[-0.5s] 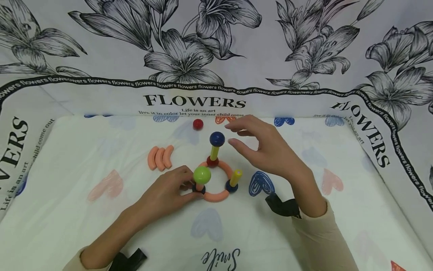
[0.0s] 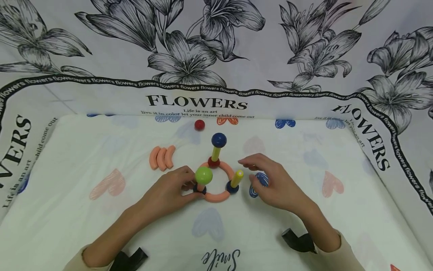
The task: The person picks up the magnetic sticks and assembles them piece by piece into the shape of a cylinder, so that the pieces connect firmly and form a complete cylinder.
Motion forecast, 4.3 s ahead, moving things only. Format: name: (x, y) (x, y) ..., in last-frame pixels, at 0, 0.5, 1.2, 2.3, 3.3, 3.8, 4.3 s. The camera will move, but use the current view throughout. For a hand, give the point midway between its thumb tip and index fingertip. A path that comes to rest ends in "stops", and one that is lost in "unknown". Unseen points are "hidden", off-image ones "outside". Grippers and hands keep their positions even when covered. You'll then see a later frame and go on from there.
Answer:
curved salmon magnetic stick: (168, 157) (168, 157) (168, 157) (172, 154) (185, 158) (187, 152) (187, 148)
left hand: (196, 196) (195, 197) (184, 177) (167, 156) (183, 160) (186, 152) (187, 147)
right hand: (240, 170) (227, 190) (226, 191) (225, 187) (224, 185) stops

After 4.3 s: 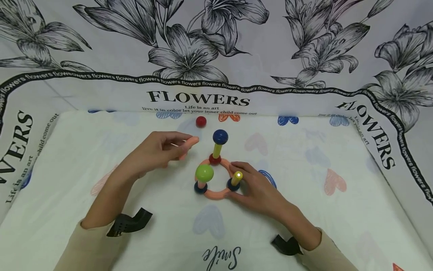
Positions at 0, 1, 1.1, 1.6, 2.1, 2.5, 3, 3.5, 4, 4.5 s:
curved salmon magnetic stick: (187, 145) (197, 142) (197, 142) (197, 146) (201, 148) stops
left hand: (188, 144) (197, 137) (196, 136) (193, 143) (196, 147) stops

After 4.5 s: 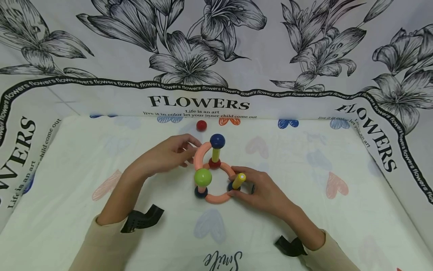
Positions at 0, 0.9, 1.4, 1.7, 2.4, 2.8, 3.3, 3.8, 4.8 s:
magnetic ring frame with upright sticks: (216, 179) (215, 179) (211, 180) (209, 179) stops
large blue magnetic ball: (217, 141) (210, 142) (196, 149) (189, 153) (184, 159) stops
curved salmon magnetic stick: (200, 154) (194, 158) (190, 170) (189, 177) (192, 181) stops
left hand: (194, 150) (201, 169) (189, 175) (182, 180) (177, 180) (177, 181) (181, 179) stops
right hand: (225, 190) (226, 187) (224, 181) (221, 175) (216, 169) (222, 155) (208, 131) (197, 127) (197, 129)

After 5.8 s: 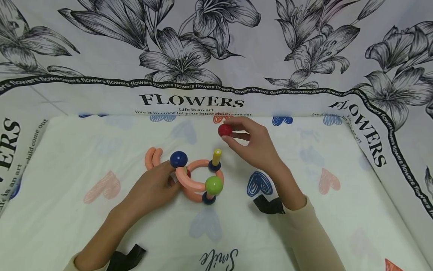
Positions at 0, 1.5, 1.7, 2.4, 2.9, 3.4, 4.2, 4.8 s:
large blue magnetic ball: (179, 160) (179, 160) (179, 160) (179, 160) (179, 160) (179, 160) (178, 163) (185, 172)
red magnetic ball: (225, 131) (218, 148) (219, 148) (219, 148) (219, 148) (219, 148) (215, 144) (210, 140)
curved salmon magnetic stick: (187, 182) (187, 182) (187, 182) (187, 182) (187, 182) (187, 182) (194, 182) (209, 182)
left hand: (176, 180) (174, 179) (174, 180) (172, 181) (173, 181) (177, 176) (178, 181) (183, 190)
right hand: (219, 131) (212, 152) (212, 152) (214, 150) (228, 153) (209, 193) (210, 197) (215, 183)

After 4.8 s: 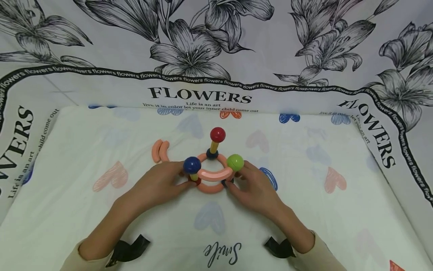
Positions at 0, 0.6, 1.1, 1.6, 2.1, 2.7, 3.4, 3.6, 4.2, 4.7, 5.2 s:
curved salmon magnetic stick: (163, 151) (163, 151) (165, 150) (173, 150) (175, 151) (179, 148) (185, 143) (189, 141) (191, 142) stops
left hand: (190, 184) (185, 182) (158, 151) (167, 153) (172, 153) (178, 151) (184, 141) (187, 139) (190, 140) stops
right hand: (221, 178) (220, 176) (219, 177) (231, 175) (220, 144) (207, 149) stops

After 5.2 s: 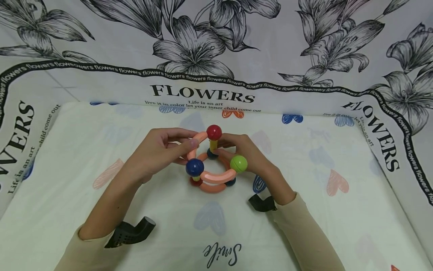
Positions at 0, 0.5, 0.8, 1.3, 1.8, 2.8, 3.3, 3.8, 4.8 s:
large blue magnetic ball: (195, 168) (195, 168) (195, 168) (195, 168) (195, 168) (196, 175) (203, 181) stops
red magnetic ball: (214, 132) (214, 132) (214, 132) (214, 132) (214, 132) (207, 134) (201, 139) stops
curved salmon magnetic stick: (219, 178) (219, 178) (219, 178) (219, 178) (219, 178) (223, 179) (228, 178) stops
curved salmon magnetic stick: (194, 142) (195, 143) (193, 144) (193, 145) (193, 145) (189, 151) (189, 158) stops
left hand: (194, 141) (195, 141) (194, 139) (192, 141) (198, 155) (195, 159) stops
right hand: (208, 149) (208, 149) (208, 149) (230, 150) (234, 175) (225, 176) stops

